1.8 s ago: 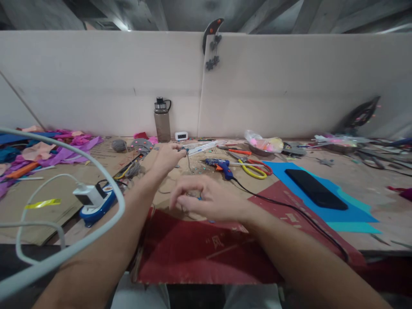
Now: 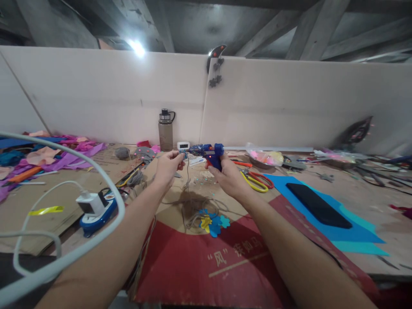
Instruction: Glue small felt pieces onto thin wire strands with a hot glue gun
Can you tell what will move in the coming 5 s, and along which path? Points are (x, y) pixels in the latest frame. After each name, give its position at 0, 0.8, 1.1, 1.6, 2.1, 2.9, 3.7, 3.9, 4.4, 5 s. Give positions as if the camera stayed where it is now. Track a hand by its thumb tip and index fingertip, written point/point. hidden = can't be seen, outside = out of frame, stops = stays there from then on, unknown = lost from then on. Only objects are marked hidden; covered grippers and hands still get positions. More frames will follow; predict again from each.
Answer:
blue hot glue gun: (212, 153) (210, 153) (210, 154) (203, 159) (216, 167) (213, 175) stops
small blue felt piece: (185, 154) (185, 156) (185, 156) (185, 155) (187, 156) (197, 162) (204, 166) (201, 165) (203, 166) (207, 169)
thin grey wire strand: (186, 196) (187, 197) (187, 197) (188, 195) (188, 197) (193, 212) stops
left hand: (187, 154)/(184, 157) (186, 154)/(184, 158) (187, 154)/(184, 157) (186, 155)/(185, 156) (190, 156)/(187, 157) (198, 163)/(196, 163) (206, 170)/(204, 170) (204, 168)/(202, 169) (206, 169)/(203, 169) (209, 173)/(208, 173)
right hand: (211, 166)/(208, 156) (210, 166)/(208, 154) (209, 166)/(208, 154) (210, 170)/(203, 160) (216, 175)/(218, 177) (211, 166)/(209, 165) (211, 160)/(211, 169) (207, 165)/(209, 161) (210, 161)/(212, 166) (209, 162)/(212, 169)

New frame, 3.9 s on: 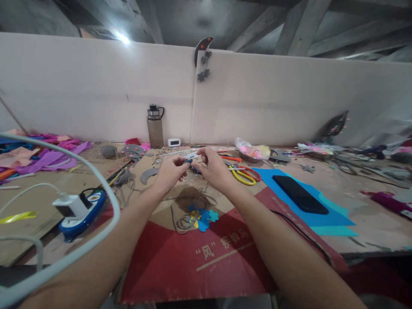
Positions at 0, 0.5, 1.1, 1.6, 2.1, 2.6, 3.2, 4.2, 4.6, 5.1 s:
left hand: (192, 165)/(190, 165) (194, 166)/(191, 166) (197, 170)/(196, 170) (199, 170)/(199, 170) (198, 167)/(197, 167) (192, 163)/(190, 163) (198, 167)/(197, 166) (198, 166)/(199, 166) (194, 163)/(193, 164) (196, 163)/(195, 164)
right hand: (195, 162)/(197, 157) (198, 158)/(200, 162) (197, 158)/(201, 165) (196, 158)/(201, 167) (200, 152)/(203, 166) (200, 161)/(199, 162) (197, 159)/(199, 165) (197, 157)/(199, 169) (198, 155)/(199, 165) (198, 161)/(197, 162)

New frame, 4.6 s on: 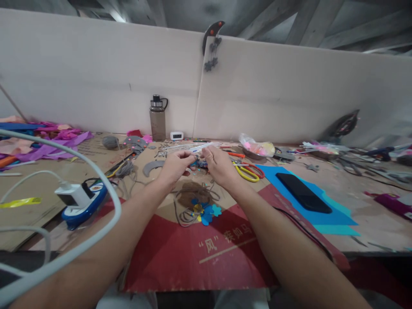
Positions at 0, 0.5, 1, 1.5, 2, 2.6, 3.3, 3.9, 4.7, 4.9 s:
small blue felt piece: (197, 159) (197, 160) (198, 159) (199, 162) (195, 161) (195, 158) (198, 158) (194, 161) (195, 157) (187, 152)
left hand: (198, 156)/(197, 157) (200, 156)/(200, 157) (200, 157)/(200, 157) (200, 157)/(199, 162) (198, 155)/(196, 157) (196, 154)/(193, 156) (195, 153)/(197, 154) (196, 156)/(196, 158) (196, 153)/(194, 155) (186, 146)/(185, 149)
right hand: (203, 148)/(203, 159) (203, 154)/(202, 155) (204, 151)/(201, 155) (202, 156)/(202, 157) (200, 159)/(198, 156) (200, 156)/(200, 159) (202, 155)/(202, 158) (198, 158)/(196, 159) stops

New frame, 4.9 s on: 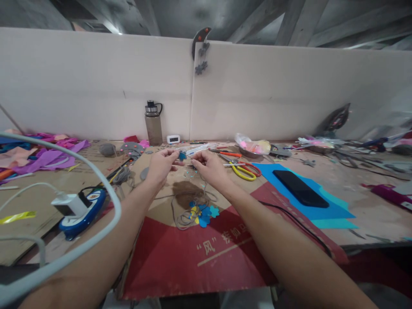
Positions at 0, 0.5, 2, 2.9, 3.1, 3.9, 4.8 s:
blue hot glue gun: (200, 169) (200, 169) hidden (197, 142) (196, 143) stops
small blue felt piece: (182, 155) (145, 142) (168, 141) (170, 144) stops
thin grey wire strand: (184, 206) (178, 197) (176, 193) (179, 192) stops
left hand: (181, 150)/(180, 153) (142, 142)/(142, 142) (162, 140)/(164, 140) (164, 144)/(167, 144) (166, 144)/(168, 144) stops

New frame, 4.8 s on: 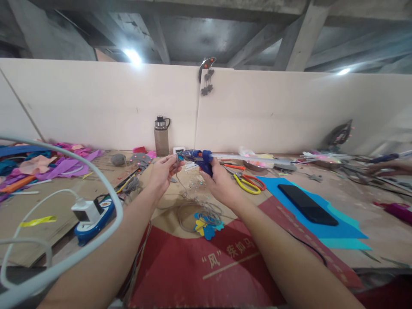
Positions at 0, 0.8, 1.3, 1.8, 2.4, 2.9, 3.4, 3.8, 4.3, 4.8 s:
blue hot glue gun: (202, 159) (206, 157) (205, 158) (211, 166) (207, 172) (203, 176) stops
small blue felt piece: (180, 158) (179, 156) (180, 157) (177, 158) (196, 165) (199, 167) (200, 169) (199, 170) (200, 171) (198, 173)
thin grey wire strand: (187, 204) (186, 203) (186, 202) (186, 203) (202, 206) (205, 208) (205, 208) (205, 208) stops
left hand: (177, 156)/(177, 157) (174, 155)/(175, 156) (177, 156)/(177, 158) (174, 157)/(174, 157) (194, 165)/(195, 164) (200, 165)/(199, 163) (200, 167)/(199, 166) (201, 169)/(199, 169) stops
right hand: (204, 170)/(201, 160) (205, 169)/(204, 159) (205, 169)/(203, 160) (209, 175)/(213, 177) (196, 170)/(202, 165) (205, 166)/(204, 169) (205, 166)/(205, 169) (204, 169)/(204, 169) (204, 168)/(203, 170) (201, 171)/(201, 174)

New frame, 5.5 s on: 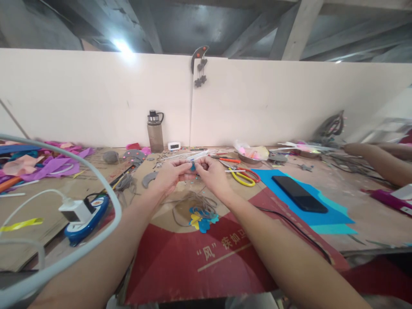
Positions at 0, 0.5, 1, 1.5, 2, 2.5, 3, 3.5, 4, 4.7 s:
left hand: (193, 164)/(193, 164) (189, 162)/(188, 165) (180, 158)/(180, 155) (169, 158)/(168, 164) (180, 161)/(182, 167) (185, 160)/(187, 164) (191, 166)/(191, 168) (186, 162)/(183, 166) (191, 167)/(190, 167) (192, 166)/(190, 168)
right hand: (197, 164)/(196, 168) (193, 167)/(192, 162) (202, 162)/(204, 164) (199, 163)/(201, 166) (198, 164)/(198, 167) (196, 166)/(195, 168) (194, 166)/(194, 168) (194, 167)/(192, 165) (196, 162)/(196, 167) (194, 167)/(190, 166)

